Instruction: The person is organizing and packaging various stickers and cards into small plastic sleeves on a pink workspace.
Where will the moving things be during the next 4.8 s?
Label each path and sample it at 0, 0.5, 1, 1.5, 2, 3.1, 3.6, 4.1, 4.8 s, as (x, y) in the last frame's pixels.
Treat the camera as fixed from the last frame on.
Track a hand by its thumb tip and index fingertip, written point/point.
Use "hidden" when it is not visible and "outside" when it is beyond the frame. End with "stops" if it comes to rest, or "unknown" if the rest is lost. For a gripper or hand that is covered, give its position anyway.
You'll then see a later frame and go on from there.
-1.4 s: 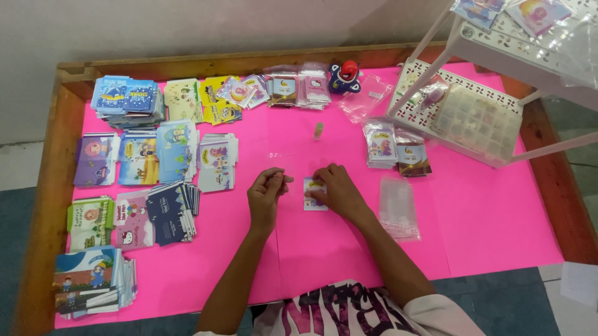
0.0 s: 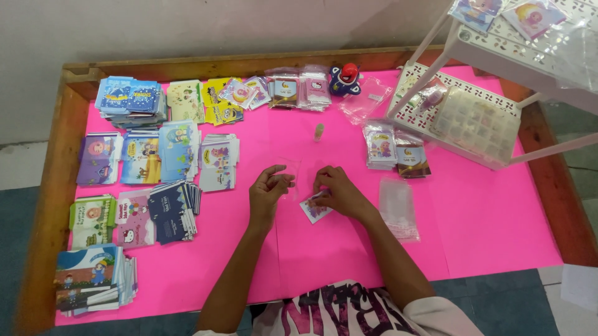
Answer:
folded purple cartoon envelope: (316, 207) (332, 169) (328, 184) (330, 187) (330, 198) (327, 199) (310, 188) (307, 190) (303, 206)
clear plastic sleeve: (285, 179) (303, 190) (300, 192) (302, 195) (304, 202) (306, 216) (303, 202) stops
left hand: (289, 177)/(285, 167) (311, 198)/(308, 182) (310, 201)/(308, 185) (308, 198)/(306, 185) (306, 202)/(309, 187) (309, 203)/(313, 197) (303, 186)/(301, 181) stops
right hand: (314, 203)/(316, 193) (333, 162)/(344, 162) (324, 178)/(333, 172) (324, 184)/(332, 175) (325, 195)/(330, 186) (321, 198)/(321, 185) (320, 181)/(322, 171) (314, 186)/(316, 170) (311, 192)/(309, 184)

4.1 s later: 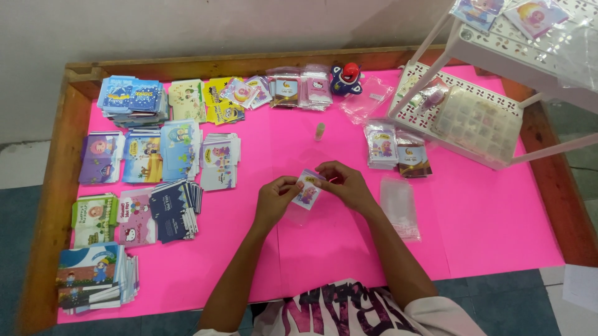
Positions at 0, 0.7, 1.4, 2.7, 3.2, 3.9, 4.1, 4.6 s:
folded purple cartoon envelope: (307, 189) (303, 205) (308, 175) (383, 141) (381, 149) stops
clear plastic sleeve: (305, 197) (304, 201) (307, 171) (384, 138) (380, 146) stops
left hand: (304, 185)/(303, 181) (303, 183)/(301, 180) (296, 176)/(291, 169) (306, 186)/(305, 177) stops
right hand: (314, 185)/(316, 169) (311, 191)/(310, 183) (315, 181)/(317, 177) (392, 153)/(400, 142) (393, 154)/(403, 145) (379, 145)/(385, 142) (365, 150)/(375, 144) (367, 152)/(375, 147)

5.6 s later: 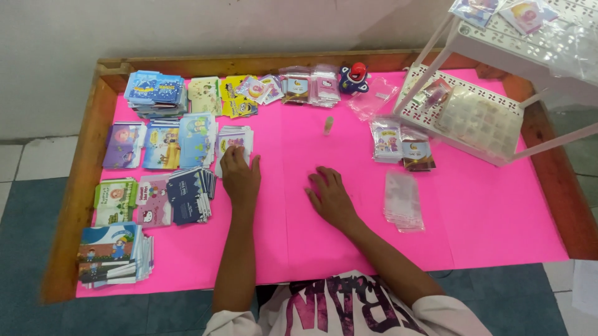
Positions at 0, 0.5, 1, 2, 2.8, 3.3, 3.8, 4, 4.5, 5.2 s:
unfolded cartoon envelope with white back: (232, 152) (232, 153) (232, 154) (293, 190) (314, 183) stops
glue stick: (328, 125) (328, 125) (328, 125) (328, 125) (345, 160) (335, 166) (340, 182) (333, 191) (338, 192) (338, 176)
left hand: (256, 156)/(243, 150) (244, 152)/(241, 151) (246, 151)/(244, 153) (280, 173)/(284, 166) (305, 174)/(305, 162) (304, 177)/(310, 171) (305, 178)/(311, 173) stops
right hand: (308, 189)/(311, 177) (307, 191)/(311, 177) (308, 190)/(310, 177) (322, 149)/(325, 141) (332, 160)/(339, 152) (324, 166)/(329, 162) (329, 183)/(334, 177) (323, 194)/(327, 186) (329, 196)/(331, 188) (329, 178)/(331, 172)

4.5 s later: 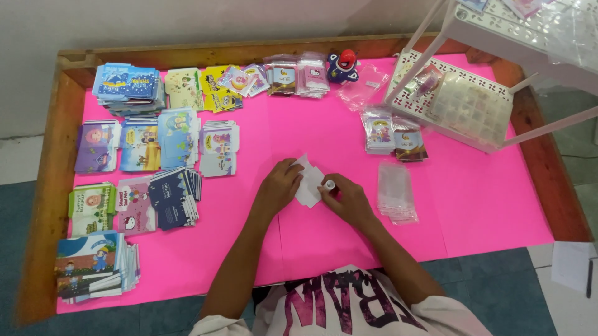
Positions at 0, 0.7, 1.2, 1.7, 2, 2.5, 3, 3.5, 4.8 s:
glue stick: (331, 187) (330, 170) (326, 164) (325, 187) (321, 195) (319, 200) (325, 163) stops
right hand: (321, 191)/(323, 183) (321, 173)/(323, 167) (317, 169)/(319, 161) (316, 192)/(317, 184) (314, 202)/(311, 190) (312, 206)/(308, 195) (317, 168)/(319, 159) stops

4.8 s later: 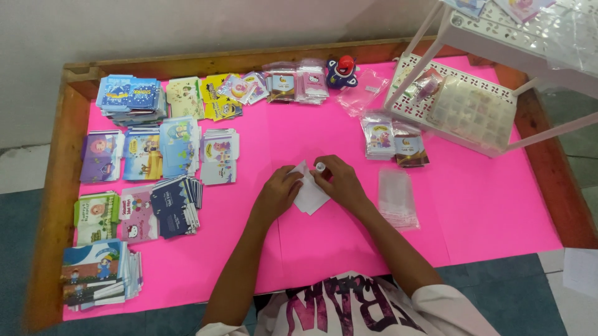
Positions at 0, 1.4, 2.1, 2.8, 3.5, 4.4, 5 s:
glue stick: (322, 169) (319, 122) stops
left hand: (300, 183)/(302, 176) (311, 207)/(305, 196) (308, 205)/(308, 196) (304, 207)/(309, 185) (303, 208)/(309, 183) (300, 210)/(309, 187) (296, 213)/(307, 187)
right hand: (314, 172)/(316, 164) (320, 142)/(337, 123) (321, 198)/(323, 191) (309, 207)/(314, 204) (309, 206)/(317, 205) (331, 193)/(337, 194) (305, 208)/(313, 209)

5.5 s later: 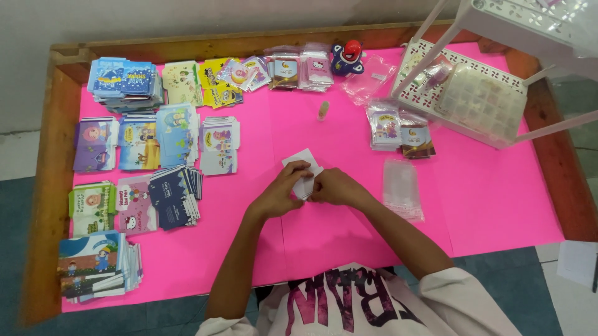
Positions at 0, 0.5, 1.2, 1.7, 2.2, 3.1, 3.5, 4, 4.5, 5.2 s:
unfolded cartoon envelope with white back: (304, 174) (307, 174) (314, 182) (316, 186) (313, 187) stops
left hand: (301, 204)/(311, 176) (302, 204)/(313, 178) (313, 184)/(310, 178) (311, 170)/(309, 168) (309, 172)/(313, 172) (303, 184)/(311, 177) (304, 187)/(310, 179) (302, 187)/(309, 180) stops
right hand: (311, 199)/(319, 199) (337, 185)/(342, 186) (332, 179)/(331, 158) (330, 181)/(325, 163) (334, 174)/(329, 172) (338, 177)/(330, 173) (313, 167)/(318, 169) (313, 171)/(319, 173) (313, 171)/(317, 172) (334, 169)/(336, 170)

